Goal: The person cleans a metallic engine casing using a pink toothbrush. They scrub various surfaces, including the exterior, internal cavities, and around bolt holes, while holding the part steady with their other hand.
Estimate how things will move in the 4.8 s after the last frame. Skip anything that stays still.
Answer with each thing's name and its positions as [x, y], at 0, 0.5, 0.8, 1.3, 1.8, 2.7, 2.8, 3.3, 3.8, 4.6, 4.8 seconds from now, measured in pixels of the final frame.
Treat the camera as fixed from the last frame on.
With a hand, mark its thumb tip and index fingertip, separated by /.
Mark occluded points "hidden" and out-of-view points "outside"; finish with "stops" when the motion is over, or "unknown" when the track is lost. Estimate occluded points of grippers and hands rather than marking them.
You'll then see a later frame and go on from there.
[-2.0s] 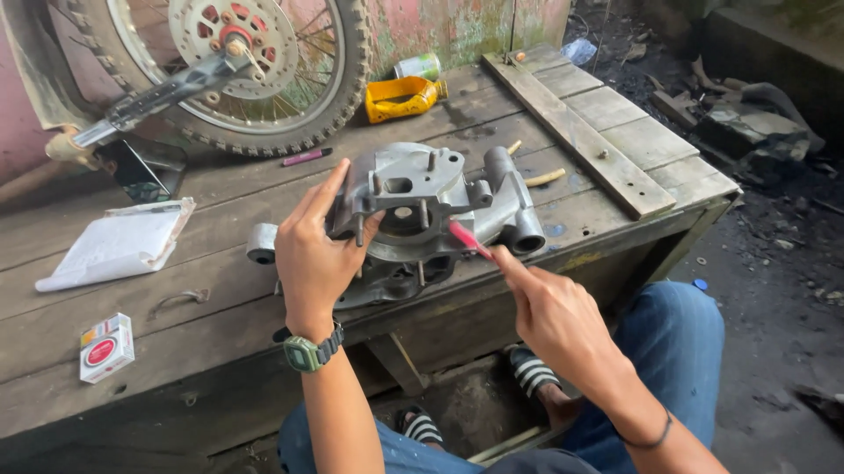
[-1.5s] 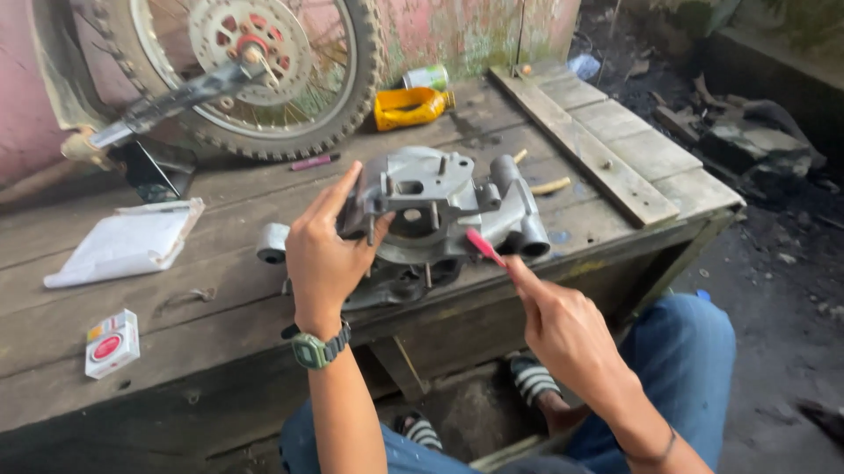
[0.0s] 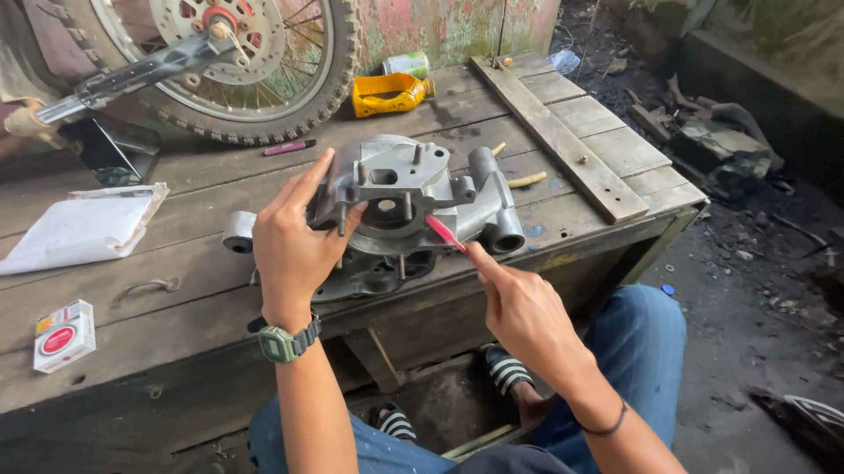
pink toothbrush: [456, 244] [461, 253] [456, 241] [473, 258] [458, 240] [461, 248] [462, 244] [465, 249] [533, 163] [516, 168] [520, 178]
silver metal engine casing: [380, 220] [381, 217] [381, 218] [381, 216] [382, 218] [375, 213] [375, 212] [371, 214] [380, 213] [375, 201] [376, 198]
short tan stick: [497, 150] [497, 150] [497, 150] [497, 150] [497, 150] [497, 150] [497, 150] [497, 150] [497, 150] [504, 152] [516, 160]
left hand: [367, 201]/[330, 151] [368, 201]/[330, 149] [367, 202]/[330, 150] [369, 199]/[331, 150] [369, 201]/[333, 151] [363, 193]/[324, 145] [363, 192]/[323, 146] [358, 193]/[319, 147] [362, 193]/[325, 148] [340, 166]/[310, 131] [342, 163]/[311, 130]
right hand: [491, 279]/[471, 243] [500, 292]/[477, 260] [492, 277]/[472, 247] [507, 297]/[487, 257] [490, 275]/[472, 246] [496, 286]/[476, 247] [499, 281]/[477, 243] [500, 286]/[479, 249] [533, 196]/[544, 185] [518, 189]/[530, 186] [522, 200]/[534, 203]

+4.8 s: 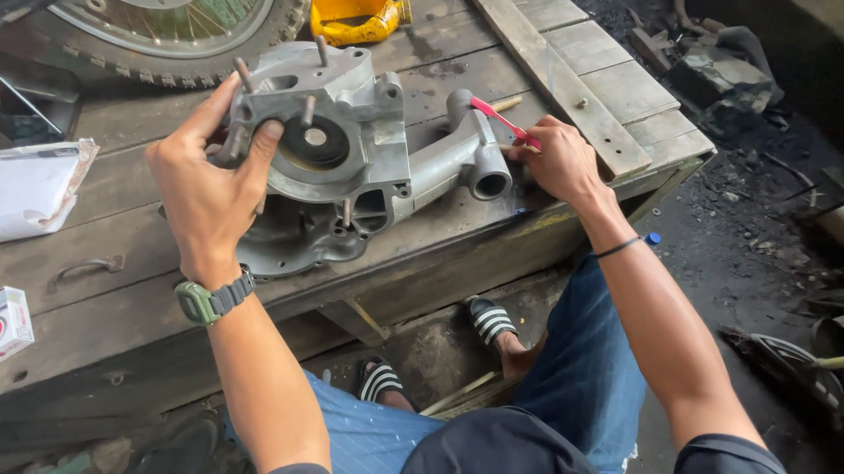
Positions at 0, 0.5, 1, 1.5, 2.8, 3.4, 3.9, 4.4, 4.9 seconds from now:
pink toothbrush: [508, 125] [522, 158] [529, 173] [533, 178] [412, 133] [422, 131] [404, 148] [435, 128] [437, 122]
silver metal engine casing: [332, 165] [324, 167] [324, 167] [317, 166] [312, 157] [306, 152] [309, 155] [321, 152] [318, 154]
short tan stick: [504, 105] [519, 192] [520, 197] [526, 200] [516, 192] stops
left hand: [282, 122]/[238, 76] [285, 135]/[243, 82] [286, 131]/[242, 79] [276, 135]/[237, 80] [265, 122]/[230, 75] [240, 125]/[222, 86] [237, 134]/[212, 85] [241, 150]/[236, 128] [239, 144]/[232, 130]
right hand: [510, 151]/[523, 154] [521, 191]/[529, 193] [531, 202]/[538, 201] [535, 209]/[546, 207] [424, 131]/[444, 131] [430, 125]/[448, 117] [412, 139]/[433, 139] [447, 89]/[479, 123] [458, 85]/[480, 104]

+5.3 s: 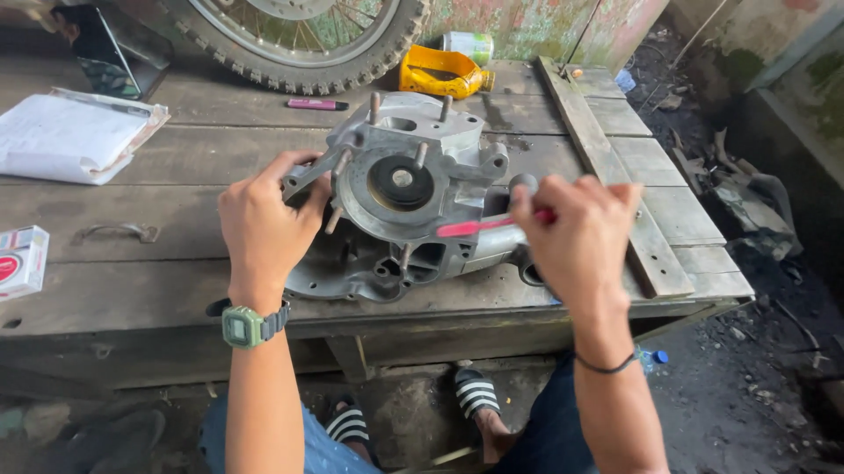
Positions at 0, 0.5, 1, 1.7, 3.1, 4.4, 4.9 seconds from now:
pink toothbrush: [492, 224] [480, 245] [492, 245] [485, 238] [487, 242] [504, 248] [531, 256]
left hand: [322, 175]/[321, 163] [328, 171]/[321, 163] [331, 170]/[317, 162] [326, 172]/[319, 163] [331, 179]/[316, 171] [331, 205]/[327, 165] [315, 200]/[325, 178]
right hand: [519, 193]/[541, 221] [532, 300]/[480, 238] [545, 299]/[505, 240] [549, 291]/[494, 228] [553, 298]/[496, 236] [562, 291]/[514, 244] [566, 303]/[537, 255]

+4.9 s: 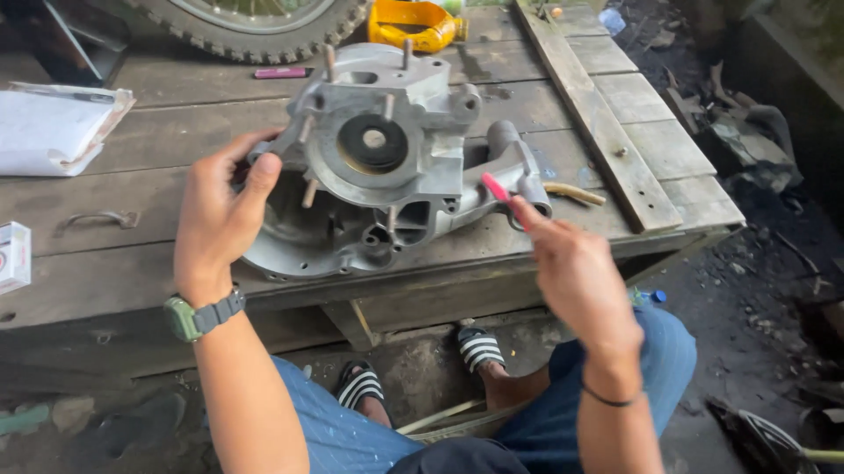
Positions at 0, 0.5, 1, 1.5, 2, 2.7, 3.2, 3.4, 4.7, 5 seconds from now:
pink toothbrush: [508, 201] [460, 241] [479, 228] [492, 212] [470, 229] [501, 218] [469, 232] [478, 223] [508, 235] [471, 245]
left hand: [275, 156]/[289, 137] [275, 145]/[288, 137] [271, 157]/[279, 141] [277, 164]/[280, 138] [277, 158]/[280, 138] [418, 198]/[419, 173] [411, 204]/[425, 164] [409, 204]/[426, 165] [403, 209]/[426, 170] [403, 209]/[427, 171]
right hand: [545, 245]/[514, 199] [483, 284]/[463, 244] [494, 271]/[486, 228] [510, 258]/[504, 212] [485, 265]/[474, 226] [514, 260]/[506, 218] [486, 268]/[472, 229] [490, 269]/[480, 228] [522, 265]/[519, 236] [485, 274]/[480, 269]

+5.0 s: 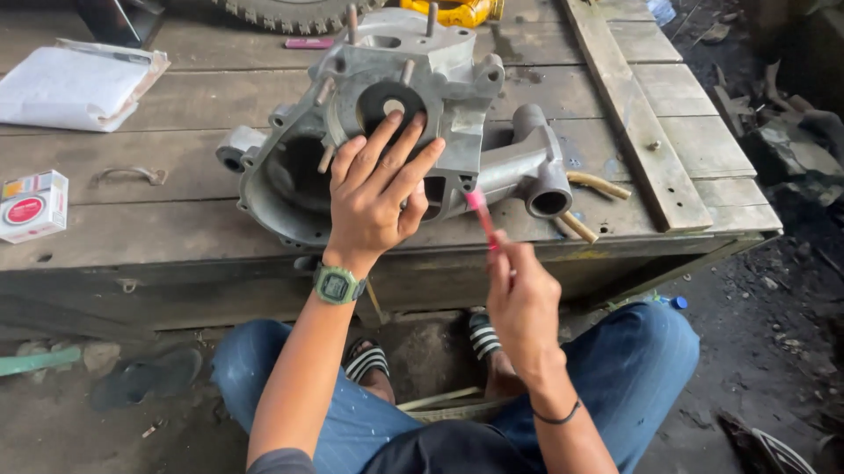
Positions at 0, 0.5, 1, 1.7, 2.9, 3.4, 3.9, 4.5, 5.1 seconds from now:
pink toothbrush: [487, 224] [522, 208] [499, 204] [512, 201] [510, 201] [519, 204] [487, 218] [501, 209] [519, 202]
left hand: [419, 179]/[446, 141] [417, 181]/[448, 143] [421, 181]/[449, 139] [422, 181]/[448, 145] [418, 178]/[444, 146] [416, 178]/[439, 147] [418, 179]/[436, 148] [421, 178]/[438, 147] [418, 174]/[431, 150]
right hand: [499, 254]/[494, 248] [535, 238]/[524, 205] [512, 252]/[504, 209] [521, 248]/[518, 206] [520, 255]/[514, 209] [526, 247]/[527, 203] [505, 260]/[492, 213] [515, 258]/[505, 211] [524, 243]/[526, 198]

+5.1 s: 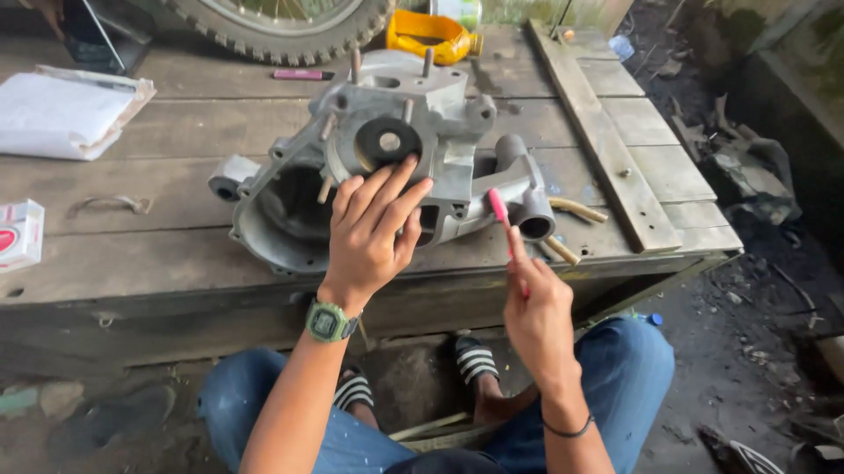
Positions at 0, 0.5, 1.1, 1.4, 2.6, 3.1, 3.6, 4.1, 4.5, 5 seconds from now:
pink toothbrush: [508, 229] [503, 241] [475, 208] [469, 192] [482, 167] [494, 160] [488, 153] [483, 159] [481, 163] [499, 157]
left hand: [414, 205]/[427, 183] [416, 206]/[426, 181] [414, 204]/[423, 186] [414, 205]/[424, 186] [386, 193]/[400, 185] [413, 109]/[401, 64] [389, 84]/[419, 77] [380, 90]/[412, 83] [382, 87]/[414, 78] [387, 79]/[421, 77]
right hand: [514, 269]/[515, 226] [525, 295]/[511, 244] [508, 263]/[485, 214] [504, 241]/[477, 191] [492, 164]/[509, 164] [507, 156]/[513, 146] [500, 142]/[507, 138] [495, 153]/[501, 142] [496, 154]/[495, 155] [511, 153]/[519, 153]

